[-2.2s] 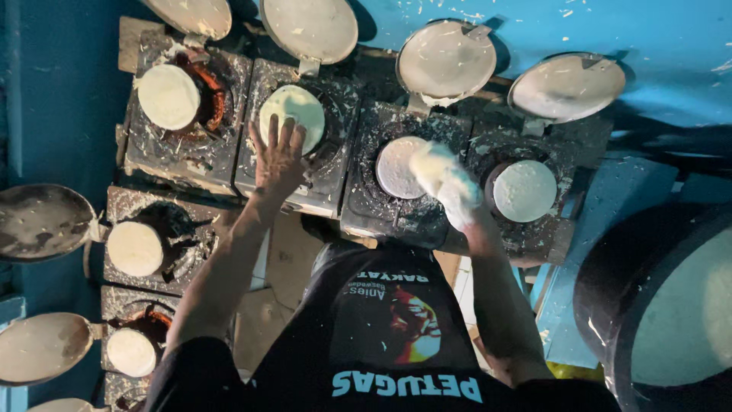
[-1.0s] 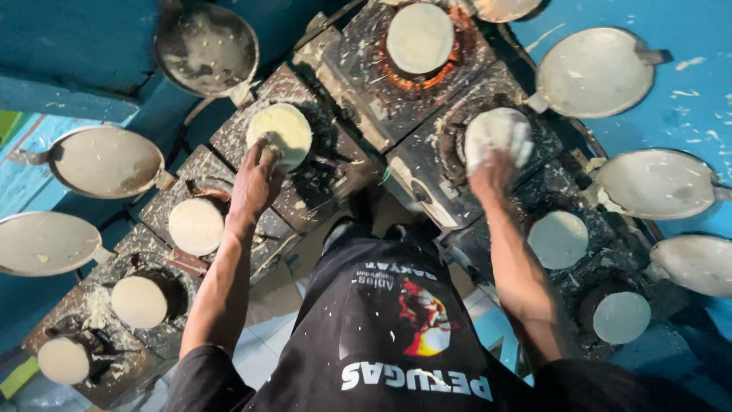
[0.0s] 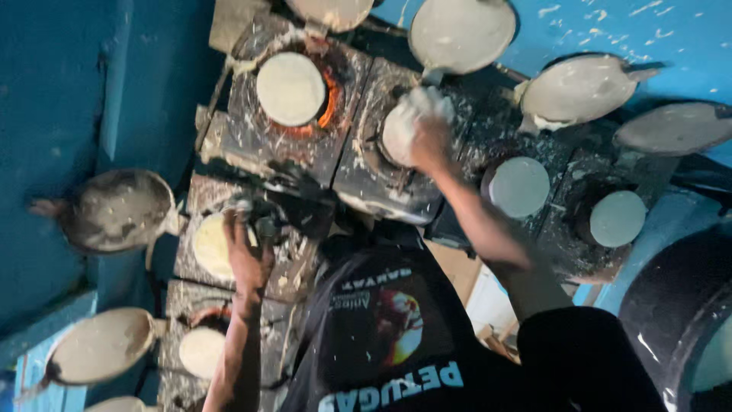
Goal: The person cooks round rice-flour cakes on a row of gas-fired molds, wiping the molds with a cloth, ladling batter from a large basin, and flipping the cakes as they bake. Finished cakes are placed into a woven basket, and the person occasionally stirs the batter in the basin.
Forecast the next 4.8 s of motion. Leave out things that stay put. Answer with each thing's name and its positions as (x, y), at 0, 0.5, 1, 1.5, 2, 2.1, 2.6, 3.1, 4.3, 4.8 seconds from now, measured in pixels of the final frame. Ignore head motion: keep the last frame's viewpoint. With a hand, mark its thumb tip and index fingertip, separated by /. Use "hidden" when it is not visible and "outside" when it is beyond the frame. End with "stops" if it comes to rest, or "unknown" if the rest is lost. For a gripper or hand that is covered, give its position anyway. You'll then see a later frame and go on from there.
lump of white dough: (421, 112) (447, 113) (508, 98) (337, 82) (277, 83) (287, 64) (291, 72) (283, 60) (258, 173) (199, 263)
stack of thin round cakes: (221, 244) (216, 238) (216, 238) (216, 238) (211, 245) (212, 245) (213, 242) (211, 243) (107, 314) (180, 358)
thin round white cake: (291, 88) (290, 89) (288, 83) (172, 95) hidden hidden hidden hidden hidden hidden
left hand: (268, 223)/(245, 201) (304, 123)/(297, 81) (298, 104)/(301, 83) (178, 145)/(160, 124) (239, 267)/(224, 249) (238, 263)/(226, 247) (261, 249)/(233, 237) (243, 251)/(227, 240) (140, 326)/(106, 319) (218, 360)/(200, 355)
right hand: (422, 113)/(424, 100) (443, 106)/(444, 95) (527, 71)/(502, 74) (312, 57)/(301, 55) (267, 108)/(247, 83) (275, 80)/(261, 53) (281, 80)/(284, 64) (267, 75)/(268, 67) (230, 156)/(222, 159) (202, 285)/(184, 279)

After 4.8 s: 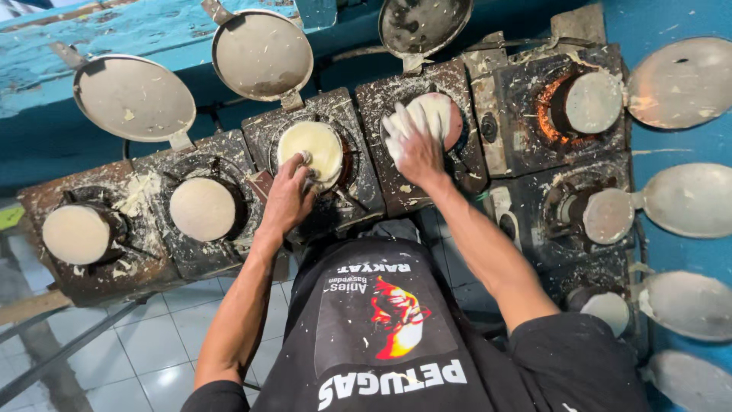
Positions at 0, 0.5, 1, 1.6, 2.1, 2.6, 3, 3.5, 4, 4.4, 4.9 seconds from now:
lump of white dough: (417, 121) (413, 121) (418, 122) (525, 49) (482, 131) (446, 175) (339, 170) (323, 158) (312, 171) (318, 147) (385, 79)
stack of thin round cakes: (310, 153) (311, 161) (309, 160) (306, 161) (307, 163) (317, 143) (186, 150) (208, 202) stops
left hand: (315, 189)/(311, 169) (320, 200)/(315, 173) (315, 203)/(308, 172) (288, 203)/(303, 173) (285, 199)/(305, 176) (296, 146)/(300, 135) (188, 185)/(188, 171) (213, 241)/(211, 222) (211, 228)/(204, 206) (220, 249)/(215, 221) (220, 207)/(211, 203)
right hand: (396, 134)/(386, 114) (398, 120)/(398, 99) (407, 108)/(411, 86) (541, 23)/(494, 35) (528, 104)/(497, 105) (472, 145)/(438, 137) (330, 170)/(324, 163) (309, 169)/(301, 137) (299, 168)/(285, 148) (325, 133)/(304, 123) (376, 84)/(359, 75)

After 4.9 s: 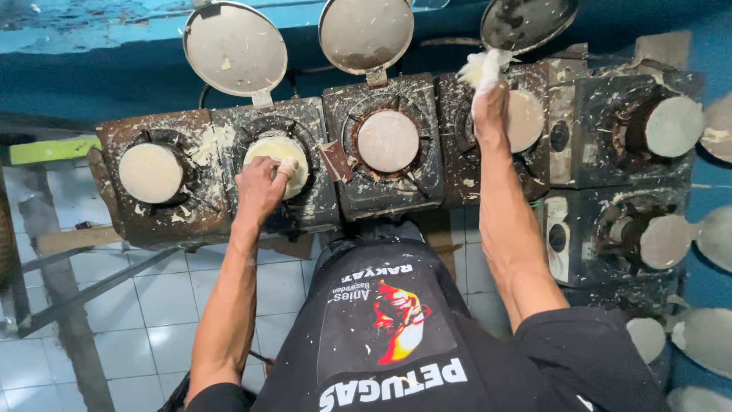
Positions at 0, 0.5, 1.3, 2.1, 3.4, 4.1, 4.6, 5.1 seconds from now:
lump of white dough: (485, 71) (447, 114) (459, 162) (441, 177) (396, 232) (406, 240) (313, 242) (293, 235)
stack of thin round cakes: (277, 166) (268, 162) (267, 162) (132, 182) (138, 173) (143, 165) (144, 173) (154, 167)
left hand: (290, 172)/(279, 167) (295, 163)/(275, 160) (305, 166)/(279, 161) (110, 197)/(111, 184) (310, 218)/(311, 207) (221, 151)/(208, 118) (142, 157)/(128, 129) (169, 195)/(164, 175)
right hand: (479, 74)/(455, 64) (468, 86)/(429, 97) (477, 128)/(439, 133) (461, 151)/(434, 152) (420, 213)/(395, 207) (430, 231)/(407, 218) (338, 239)/(315, 214) (301, 229)/(287, 214)

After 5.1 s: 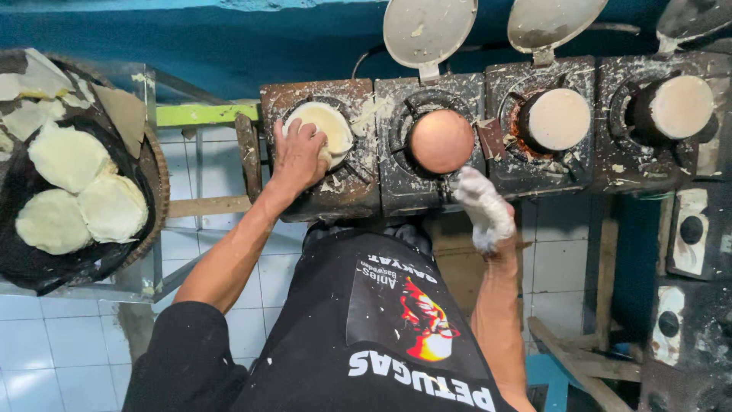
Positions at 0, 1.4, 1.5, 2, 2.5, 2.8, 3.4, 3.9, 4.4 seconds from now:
lump of white dough: (483, 204) (463, 241) (484, 231) (434, 141) (429, 146) (424, 142) (435, 131) (494, 129) (517, 128)
left hand: (321, 163)/(323, 142) (292, 172)/(319, 146) (297, 179)/(319, 147) (339, 234)/(342, 210) (353, 258)/(356, 240) (355, 263)/(355, 246) (355, 255)/(354, 238) (356, 253)/(356, 236) (305, 224)/(310, 206)
right hand: (497, 197)/(473, 184) (483, 229)/(458, 219) (510, 220)/(488, 208) (419, 151)/(418, 127) (415, 145)/(420, 122) (422, 137)/(426, 114) (442, 129)/(440, 108) (515, 108)/(487, 100) (539, 132)/(507, 114)

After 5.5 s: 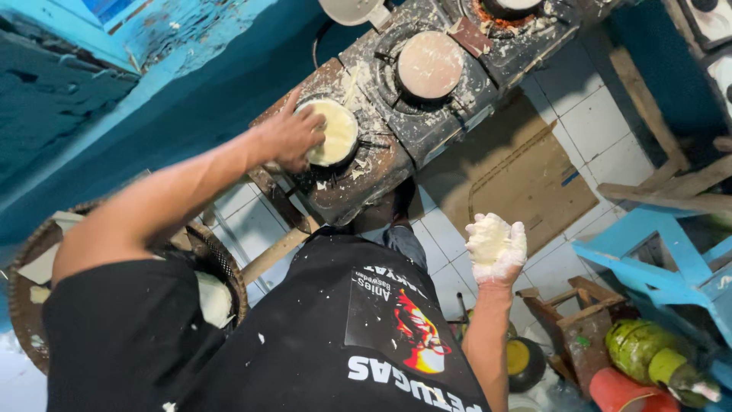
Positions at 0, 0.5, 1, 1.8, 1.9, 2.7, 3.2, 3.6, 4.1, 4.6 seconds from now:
lump of white dough: (492, 243) (499, 230) (456, 204) (397, 181) (382, 178) (365, 163) (391, 157) (317, 116) (307, 158) (272, 153)
stack of thin round cakes: (327, 132) (331, 126) (328, 127) (157, 246) (164, 260) (156, 344) (151, 349) (158, 349) stops
left hand: (307, 164)/(319, 136) (331, 154)/(326, 135) (321, 151)/(322, 144) (137, 270)/(138, 244) (151, 269)/(137, 253) (162, 354)/(120, 375) (171, 307)/(143, 324) (272, 194)/(287, 173) (277, 185)/(293, 166) (273, 195)/(289, 179)
right hand: (524, 226)/(491, 216) (525, 211)/(493, 197) (477, 180)/(448, 177) (396, 151)/(375, 163) (379, 150)/(360, 162) (367, 137)/(335, 141) (399, 131)/(372, 130) (313, 139)/(309, 128) (302, 163)/(296, 142) (272, 156)/(265, 136)

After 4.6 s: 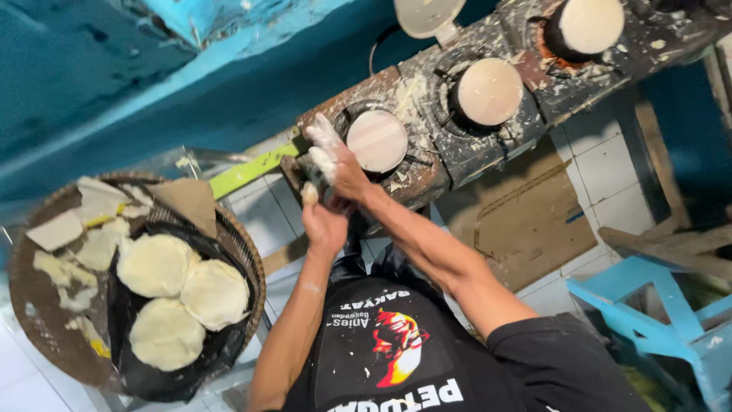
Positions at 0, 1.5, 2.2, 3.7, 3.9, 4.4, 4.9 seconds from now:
lump of white dough: (323, 151) outside hidden hidden hidden hidden hidden
left hand: (309, 192)/(326, 178) (719, 262)/(729, 263) outside outside outside outside outside
right hand: (323, 154)/(319, 133) outside outside outside outside outside outside

